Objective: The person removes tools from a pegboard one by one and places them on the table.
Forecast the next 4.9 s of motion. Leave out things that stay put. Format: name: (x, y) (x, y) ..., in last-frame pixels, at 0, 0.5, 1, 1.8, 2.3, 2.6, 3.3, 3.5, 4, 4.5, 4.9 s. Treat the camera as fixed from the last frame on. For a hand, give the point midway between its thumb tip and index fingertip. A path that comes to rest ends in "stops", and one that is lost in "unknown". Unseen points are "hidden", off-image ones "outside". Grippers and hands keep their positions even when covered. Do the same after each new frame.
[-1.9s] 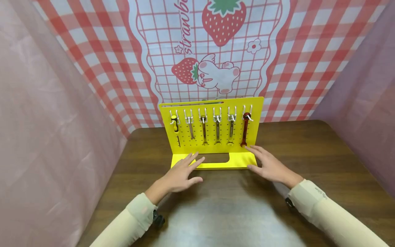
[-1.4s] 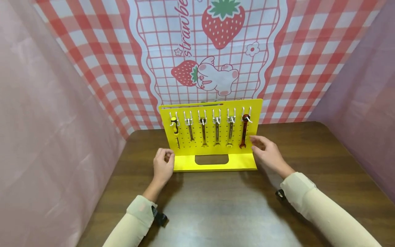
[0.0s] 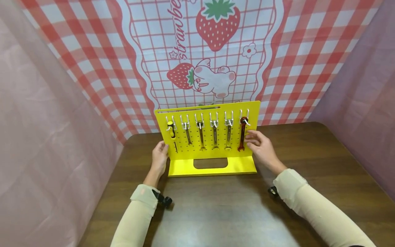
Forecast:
red combination wrench: (243, 134) (240, 135) (242, 137) (244, 139) (244, 140) (245, 141) (245, 142) (245, 142) (246, 145) (247, 147) (249, 148)

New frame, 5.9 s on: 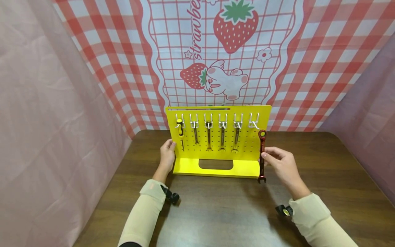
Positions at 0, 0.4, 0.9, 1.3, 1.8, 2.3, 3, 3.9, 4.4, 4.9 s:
red combination wrench: (262, 156) (269, 155) (275, 155) (274, 157) (275, 162) (276, 168) (273, 169) stops
right hand: (265, 152) (270, 151) (275, 150) (277, 150) (277, 156) (275, 161) (273, 164) (274, 166) (273, 163) (260, 147)

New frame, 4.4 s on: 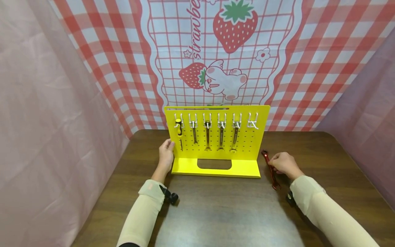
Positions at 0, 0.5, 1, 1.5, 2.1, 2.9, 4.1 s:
silver combination wrench: (235, 137) (235, 137) (235, 137) (233, 137) (230, 139) (235, 145) (240, 154)
right hand: (271, 163) (258, 146) (247, 140) (239, 136) (235, 137) (238, 138) (242, 146)

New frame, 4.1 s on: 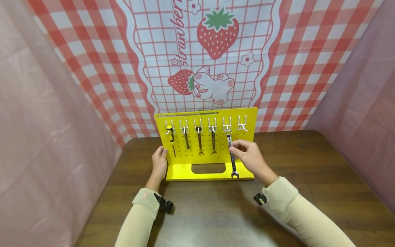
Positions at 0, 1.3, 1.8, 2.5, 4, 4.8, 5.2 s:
silver combination wrench: (232, 156) (273, 164) (277, 166) (276, 168) stops
right hand: (233, 148) (273, 158) (277, 161) (276, 164) (274, 159) (249, 145) (231, 142)

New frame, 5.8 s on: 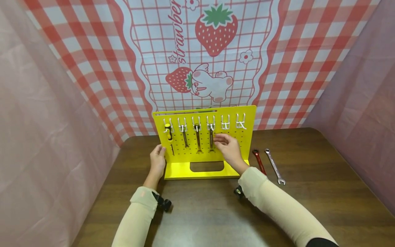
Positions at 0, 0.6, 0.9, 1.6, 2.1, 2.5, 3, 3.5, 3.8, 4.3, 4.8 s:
silver combination wrench: (211, 139) (207, 142) (210, 144) (212, 148) (214, 151) (214, 154) (225, 158) (246, 161) (259, 161) (275, 160) (284, 164)
right hand: (218, 138) (211, 140) (212, 141) (214, 145) (215, 147) (215, 150) (226, 155) (248, 157) (259, 155) (276, 154) (286, 160)

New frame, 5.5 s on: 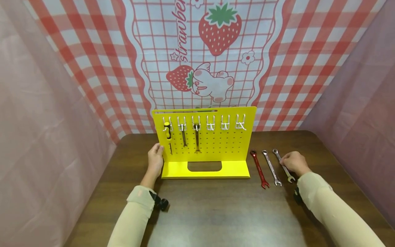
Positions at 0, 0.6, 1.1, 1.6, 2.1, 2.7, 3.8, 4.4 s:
gold combination wrench: (197, 139) (197, 139) (197, 139) (197, 139) (197, 139) (195, 140) (196, 151) (200, 154)
right hand: (284, 163) (285, 163) (274, 149) (229, 144) (208, 138) (200, 137) (198, 144) (201, 146)

